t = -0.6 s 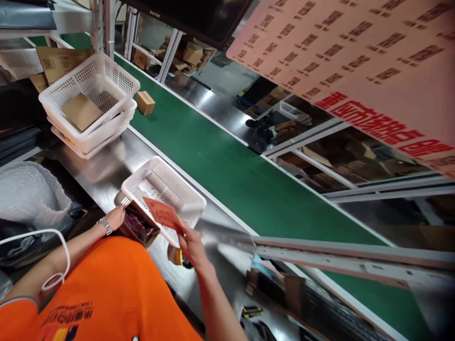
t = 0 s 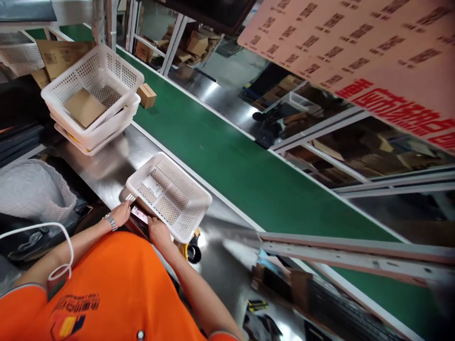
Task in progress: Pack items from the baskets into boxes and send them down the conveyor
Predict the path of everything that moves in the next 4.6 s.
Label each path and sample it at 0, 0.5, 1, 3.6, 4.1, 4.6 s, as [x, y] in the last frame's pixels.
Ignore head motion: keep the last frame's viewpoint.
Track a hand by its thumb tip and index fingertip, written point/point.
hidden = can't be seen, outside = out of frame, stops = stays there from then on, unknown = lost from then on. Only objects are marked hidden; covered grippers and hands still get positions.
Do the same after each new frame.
yellow tape dispenser: [191, 248] [191, 248] [191, 248] [153, 220] [154, 221] [150, 221]
left hand: [129, 206]/[132, 201] [128, 206]/[133, 200] [134, 228]/[134, 210] unknown
right hand: [152, 225]/[147, 218] [141, 225]/[138, 225] [138, 215]/[133, 215] [159, 218]/[152, 219] [161, 224]/[154, 226] [151, 231]/[149, 225]

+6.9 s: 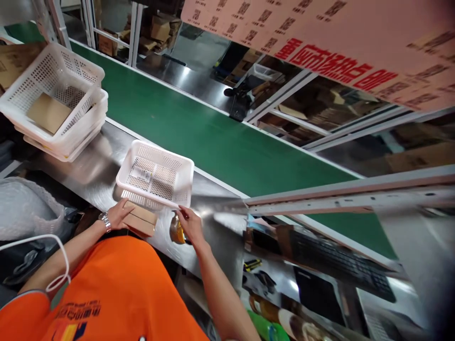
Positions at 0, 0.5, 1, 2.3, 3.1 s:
small brown cardboard box: [140, 219] [128, 214] [133, 215] [131, 205] [131, 205]
white shipping label: [141, 173] [141, 173] [139, 177] [142, 218] [158, 257]
left hand: [128, 229]/[133, 207] [119, 212]/[117, 223] [119, 201]/[122, 205] [141, 227]/[135, 229] [156, 260]/[150, 259]
right hand: [178, 211]/[176, 206] [147, 179]/[150, 175] [147, 182]/[144, 176] [160, 228]/[172, 223] [151, 277]/[148, 271]

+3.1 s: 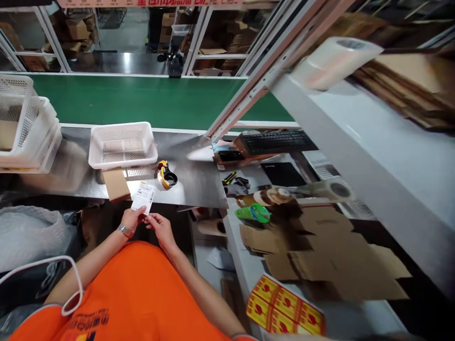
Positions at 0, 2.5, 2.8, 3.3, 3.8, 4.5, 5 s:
small brown cardboard box: [116, 184] [116, 184] [116, 184] [124, 186] [126, 187] [123, 191] [161, 155]
white shipping label: [143, 198] [128, 188] [118, 181] [123, 184] [127, 184] [124, 189] [161, 151]
left hand: [148, 206]/[145, 210] [121, 197]/[121, 206] [111, 190]/[111, 191] [122, 192]/[123, 178] [129, 195]/[130, 176] [131, 207]/[134, 186] [117, 169]/[115, 152]
right hand: [146, 215]/[145, 217] [129, 189]/[134, 194] [124, 186]/[126, 189] [130, 189]/[136, 195] [135, 196]/[132, 201] [129, 199]/[134, 201] [175, 151]/[173, 157]

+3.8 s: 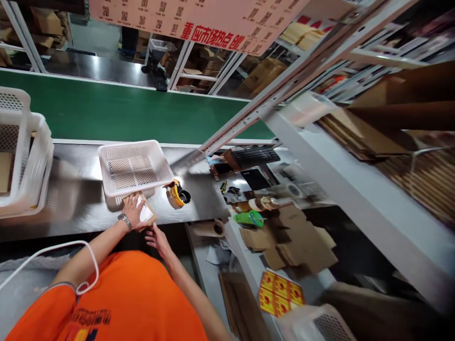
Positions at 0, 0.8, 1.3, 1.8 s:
small brown cardboard box: [143, 214] [147, 223] [180, 178] [178, 115]
white shipping label: [144, 211] [150, 223] [179, 174] [179, 112]
left hand: [149, 224]/[143, 200] [162, 243]/[156, 214] [144, 202]/[140, 183] [128, 216]/[120, 208]
right hand: [153, 222]/[149, 228] [158, 233]/[158, 232] [197, 176]/[193, 181] [166, 171]/[167, 170]

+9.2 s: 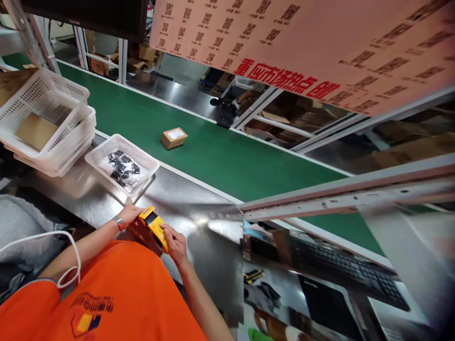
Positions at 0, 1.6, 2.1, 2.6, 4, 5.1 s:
yellow tape dispenser: [155, 228] [180, 238] [189, 236] stops
brown cardboard box: [142, 227] [150, 233] [155, 232] [129, 217] [146, 227] [141, 226]
black item in clear bag: hidden hidden hidden hidden [155, 211] [138, 219]
left hand: [148, 206]/[141, 219] [142, 211]/[138, 220] [145, 207]/[149, 225] [117, 228]/[118, 200] [135, 208]/[137, 207] [136, 207]/[139, 205]
right hand: [162, 229]/[157, 228] [175, 245]/[176, 235] [175, 229]/[168, 231] [144, 195]/[142, 190] [163, 218]/[160, 208] [142, 230]/[143, 215]

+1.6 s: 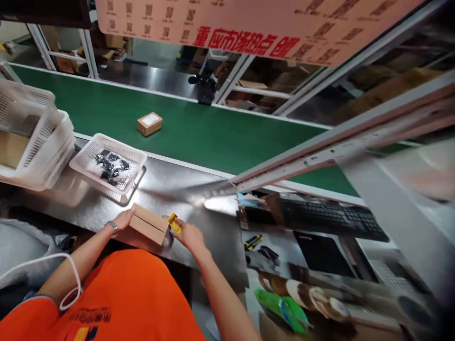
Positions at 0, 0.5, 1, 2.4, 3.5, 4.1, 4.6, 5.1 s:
brown cardboard box: [149, 225] [153, 224] [125, 215] [144, 221] [139, 221] [144, 222] stops
black item in clear bag: hidden hidden hidden [152, 203] [134, 215] stops
bunch of small black bagged items: [110, 164] [110, 164] [110, 164] [110, 164] [110, 164] [110, 164] [152, 185] [152, 188]
left hand: [136, 206]/[135, 216] [139, 202]/[147, 217] [115, 228]/[112, 201] [129, 205]/[133, 203] stops
right hand: [175, 231]/[175, 221] [171, 217]/[166, 220] [135, 190]/[133, 186] [160, 208]/[156, 199] [140, 225]/[139, 210] [172, 218]/[171, 212] [160, 200]/[161, 188] [147, 201]/[144, 188]

